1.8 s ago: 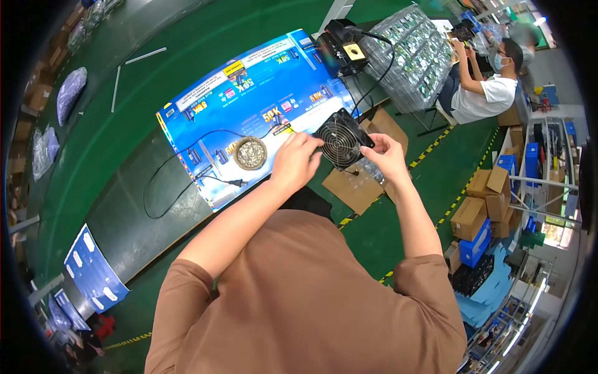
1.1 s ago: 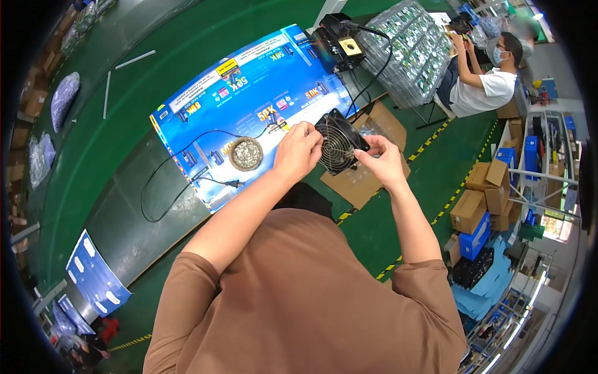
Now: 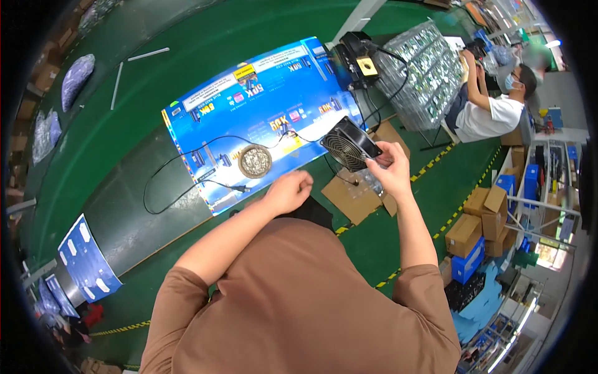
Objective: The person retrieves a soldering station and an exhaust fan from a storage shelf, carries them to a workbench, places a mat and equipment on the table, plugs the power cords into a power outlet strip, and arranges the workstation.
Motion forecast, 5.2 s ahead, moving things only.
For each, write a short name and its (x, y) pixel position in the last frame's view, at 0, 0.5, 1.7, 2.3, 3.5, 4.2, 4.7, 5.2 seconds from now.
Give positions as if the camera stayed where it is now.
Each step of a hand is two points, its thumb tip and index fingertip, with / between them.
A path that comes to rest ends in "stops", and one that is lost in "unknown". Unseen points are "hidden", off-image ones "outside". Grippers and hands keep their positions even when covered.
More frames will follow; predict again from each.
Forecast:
black exhaust fan: (349, 144) (311, 56) (305, 62) stops
thin black fan cord with plug: (238, 188) (238, 188) (238, 188) (220, 177) (147, 307) (498, 122) (391, 105) (346, 134)
left hand: (306, 188)/(307, 183) (248, 208)/(247, 204) (181, 201)/(172, 207) (178, 188)/(174, 186) (91, 321)/(82, 316) unknown
right hand: (369, 160)/(376, 145) (327, 64)/(331, 49) (327, 91)/(329, 72) (316, 156)/(312, 146) (296, 54)/(298, 41) (347, 121)/(328, 90) (480, 136)/(463, 145) (393, 149)/(383, 152)

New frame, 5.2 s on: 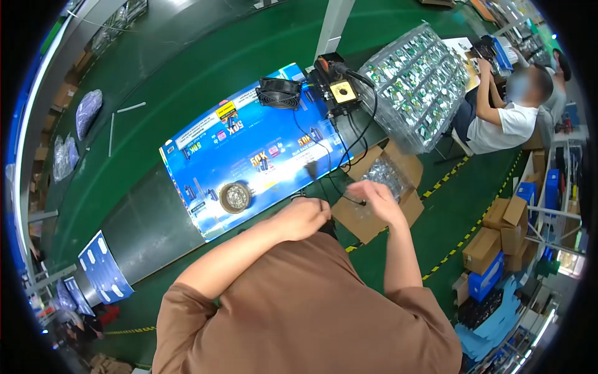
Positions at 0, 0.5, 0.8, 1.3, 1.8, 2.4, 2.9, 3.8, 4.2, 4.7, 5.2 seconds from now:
thin black fan cord with plug: (313, 172) (324, 175) (329, 176) (370, 161) (302, 99) (298, 95) (300, 104) (302, 133) (299, 109) (299, 99) (302, 105)
left hand: (324, 215)/(322, 218) (327, 216)/(332, 214) (309, 206)/(311, 203) (278, 218)/(278, 219) (277, 232)/(279, 232) (289, 274)/(291, 271) (333, 318)/(336, 316) (311, 279)/(312, 276) (310, 272)/(312, 270) (312, 272)/(314, 269) (329, 283)/(329, 283)
right hand: (360, 188)/(352, 190) (306, 202)/(307, 198) (329, 180)/(333, 178) (365, 147)/(364, 160) (298, 100)/(305, 83) (292, 105)/(296, 88) (281, 105)/(290, 87) (307, 140)/(312, 136) (292, 123)/(299, 108) (294, 104)/(295, 87) (294, 118)/(297, 93)

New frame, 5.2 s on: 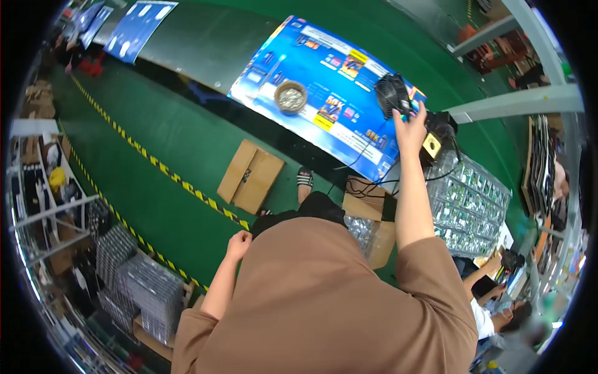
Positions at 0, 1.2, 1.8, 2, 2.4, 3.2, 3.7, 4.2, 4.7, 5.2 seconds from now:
thin black fan cord with plug: (406, 117) (327, 161) (328, 161) (316, 177) (275, 194) hidden hidden (273, 196) (310, 210) (300, 183)
blue stool with wooden top: hidden (301, 129) (301, 129) (301, 129) (301, 129) (298, 121) (308, 131) (285, 155) (273, 174) (272, 173)
left hand: (250, 235)/(249, 235) (223, 272)/(225, 273) (226, 278)/(226, 280) (229, 274)/(230, 276) (246, 247)/(247, 242) (266, 250)/(267, 248) (262, 251)/(264, 251) (235, 269)/(238, 269) (243, 244)/(243, 240) (261, 208)/(248, 199)
right hand: (396, 113)/(417, 106) (325, 163)/(338, 152) (327, 165)/(337, 151) (311, 177)/(317, 170) (270, 197)/(278, 201) (328, 120)/(324, 120) (312, 142)/(307, 142) (281, 184)/(276, 183) (305, 206)/(303, 207) (295, 182)/(300, 176)

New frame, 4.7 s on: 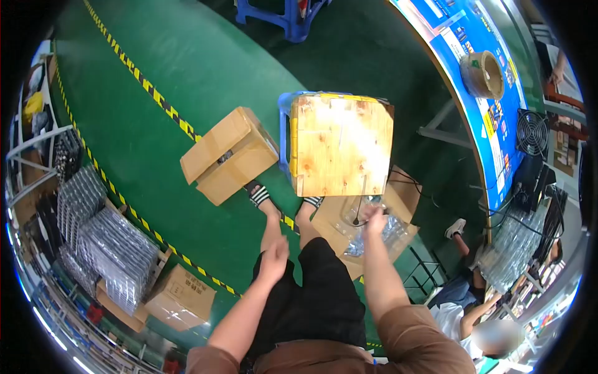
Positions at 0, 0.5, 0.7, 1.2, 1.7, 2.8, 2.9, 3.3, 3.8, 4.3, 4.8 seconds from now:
thin black fan cord with plug: (383, 211) (389, 175) (390, 176) (391, 177) (384, 169) (301, 196) (310, 202) (368, 265) (378, 323) (362, 348) (407, 311)
blue stool with wooden top: (340, 146) (340, 144) (340, 146) (338, 145) (326, 154) (257, 204) (259, 206) stops
left hand: (284, 246)/(283, 239) (330, 198)/(309, 178) (329, 200)/(311, 177) (311, 192)/(293, 175) (301, 188)/(284, 178) (255, 253)/(248, 248) (258, 262)/(252, 257) (263, 325)/(262, 324) (261, 344)/(256, 329) (245, 345)/(243, 338) (247, 361)/(246, 357)
right hand: (377, 204)/(372, 204) (386, 172)/(389, 164) (386, 173)/(389, 164) (388, 176)/(390, 165) (378, 169)/(380, 160) (299, 198)/(299, 189) (309, 206)/(308, 198) (362, 271)/(367, 267) (373, 328)/(373, 322) (353, 357)/(356, 344) (357, 364)/(355, 362)

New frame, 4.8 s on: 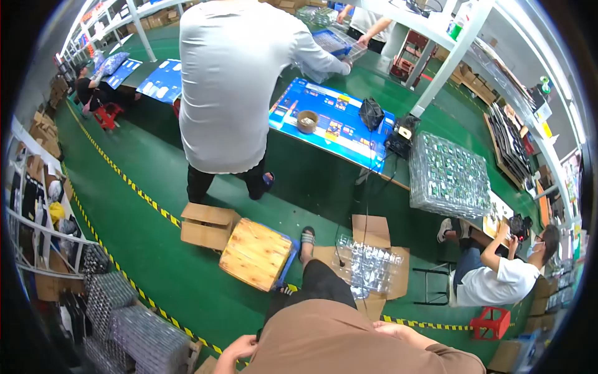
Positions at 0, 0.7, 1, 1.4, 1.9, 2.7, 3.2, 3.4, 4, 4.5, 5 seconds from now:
thin black fan cord with plug: (362, 255) (352, 169) (354, 180) (356, 172) (352, 139) (348, 145) (347, 176) (335, 164) (315, 176) (332, 180) (324, 169)
thick black power cord with plug: (341, 264) (341, 264) (341, 264) (341, 264) (341, 264) (341, 264) (341, 264) (341, 264) (377, 254) (343, 243) (337, 228)
left hand: (259, 346)/(259, 345) (292, 266)/(285, 273) (300, 244)/(294, 250) (304, 231)/(298, 237) (303, 225)/(297, 228) (309, 209)/(304, 211) (341, 178)/(341, 180) (333, 169)/(331, 174) (323, 179)/(326, 190) (340, 178)/(347, 185) (332, 171)/(340, 180)
right hand: (367, 331)/(365, 330) (351, 174)/(355, 178) (353, 182)/(357, 187) (356, 176)/(361, 179) (350, 141)/(351, 145) (349, 148)/(351, 152) (355, 184)/(353, 183) (373, 204)/(373, 205) (373, 185)/(370, 193) (385, 169)/(386, 177) (352, 162)/(354, 170)

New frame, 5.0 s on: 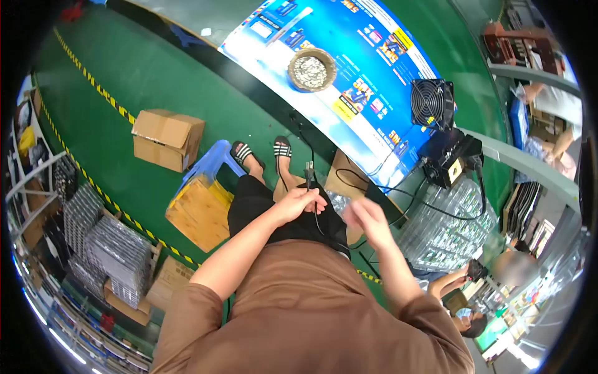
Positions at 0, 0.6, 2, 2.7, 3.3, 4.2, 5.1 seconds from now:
thin black fan cord with plug: (307, 175) (232, 168) (255, 156) (260, 132) (268, 102) (293, 40) (242, 104)
thick black power cord with plug: (311, 178) (240, 168) (256, 141) (263, 127) (269, 98) (293, 42) (242, 100)
blue stool with wooden top: (201, 211) (201, 211) (201, 211) (201, 211) (177, 213) (180, 200) (185, 191)
left hand: (317, 190)/(323, 205) (237, 165)/(250, 171) (255, 161)/(265, 162) (211, 219)/(203, 232) (193, 207)/(173, 208) (193, 199)/(174, 206) (247, 106)/(253, 105)
right hand: (353, 203)/(348, 213) (325, 193)/(328, 196) (252, 154)/(255, 154) (263, 135)/(267, 135) (268, 106)/(275, 105) (295, 46)/(296, 46) (248, 108)/(249, 104)

